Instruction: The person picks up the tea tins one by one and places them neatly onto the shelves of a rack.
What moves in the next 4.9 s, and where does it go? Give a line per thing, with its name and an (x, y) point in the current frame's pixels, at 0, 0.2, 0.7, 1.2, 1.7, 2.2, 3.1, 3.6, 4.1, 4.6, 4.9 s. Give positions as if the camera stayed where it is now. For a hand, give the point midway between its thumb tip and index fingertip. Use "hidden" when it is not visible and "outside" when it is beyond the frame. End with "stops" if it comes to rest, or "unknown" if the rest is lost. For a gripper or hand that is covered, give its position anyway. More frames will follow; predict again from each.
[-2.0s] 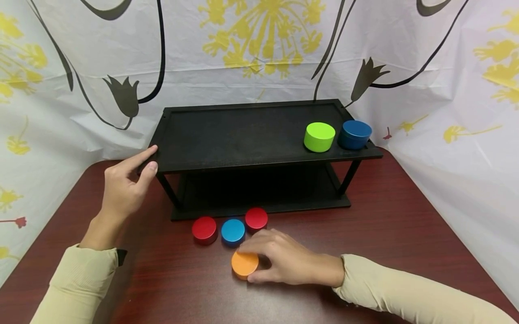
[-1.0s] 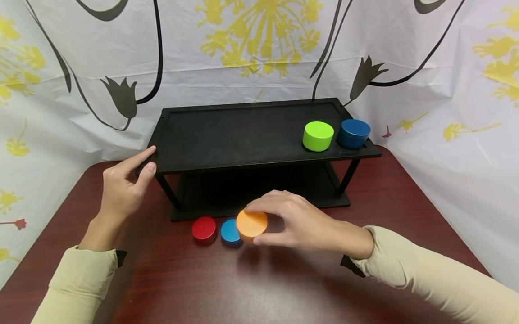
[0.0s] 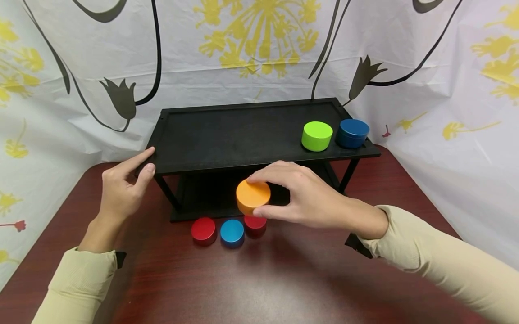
orange tea tin: (253, 196) (254, 189) (258, 170) (264, 154) (273, 140) (276, 136) stops
right hand: (254, 198) (256, 191) (261, 171) (268, 154) (277, 140) (279, 135) (281, 137) (281, 139) (280, 139) (273, 139) (269, 149)

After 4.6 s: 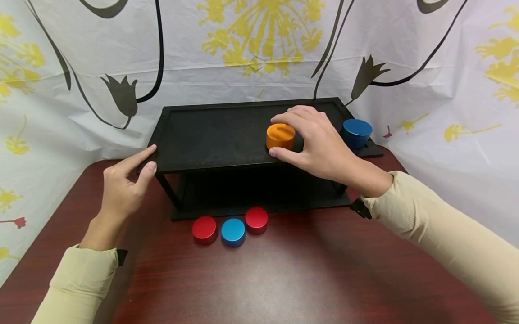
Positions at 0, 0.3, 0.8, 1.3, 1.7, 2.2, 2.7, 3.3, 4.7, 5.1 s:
right hand: (276, 138) (273, 148) (272, 168) (270, 190) (267, 206) (268, 213) (267, 217) (265, 220) (259, 222) (259, 223)

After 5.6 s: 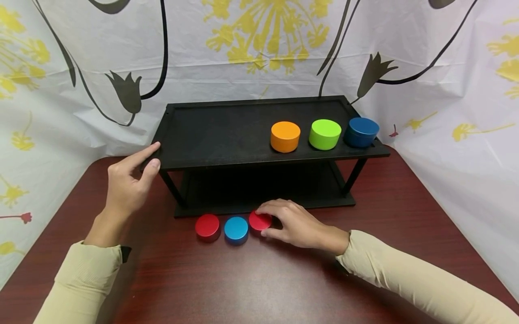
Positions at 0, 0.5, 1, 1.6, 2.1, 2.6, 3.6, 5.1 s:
red tea tin: (260, 221) (260, 220) (256, 220) (251, 219) (247, 213) (244, 196) (244, 163) (243, 139)
right hand: (263, 224) (262, 223) (258, 223) (253, 223) (249, 217) (246, 201) (247, 166) (245, 140)

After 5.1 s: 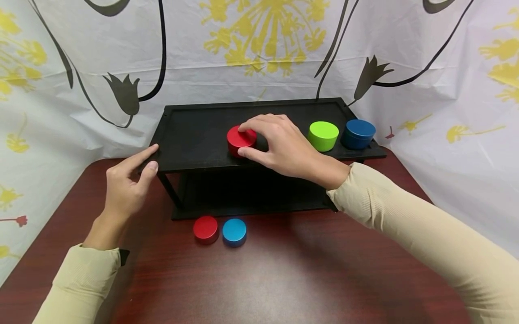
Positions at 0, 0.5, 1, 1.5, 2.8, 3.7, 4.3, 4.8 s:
right hand: (244, 142) (243, 140) (244, 141) (244, 141) (243, 184) (243, 215) (242, 224) (240, 229)

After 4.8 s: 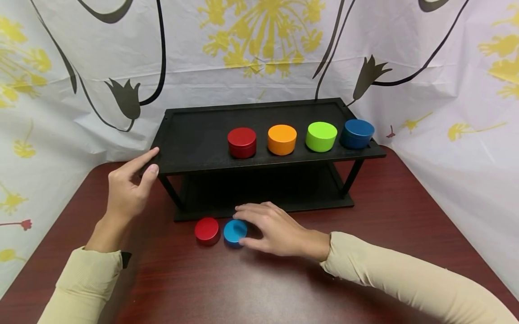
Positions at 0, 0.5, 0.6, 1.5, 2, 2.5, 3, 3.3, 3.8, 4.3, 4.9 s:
blue tea tin: (235, 233) (235, 233) (235, 233) (235, 233) (234, 236) (229, 239) (225, 235) (223, 230) (221, 221) (216, 209) (217, 187)

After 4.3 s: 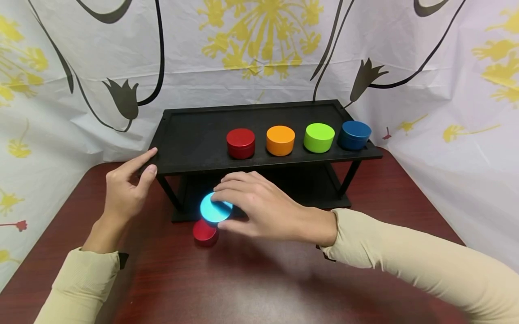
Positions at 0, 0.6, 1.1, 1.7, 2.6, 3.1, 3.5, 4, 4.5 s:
blue tea tin: (216, 209) (216, 187) (213, 178) (210, 166) (210, 148) (204, 147) stops
right hand: (220, 213) (219, 193) (216, 183) (213, 170) (211, 149) (205, 148) stops

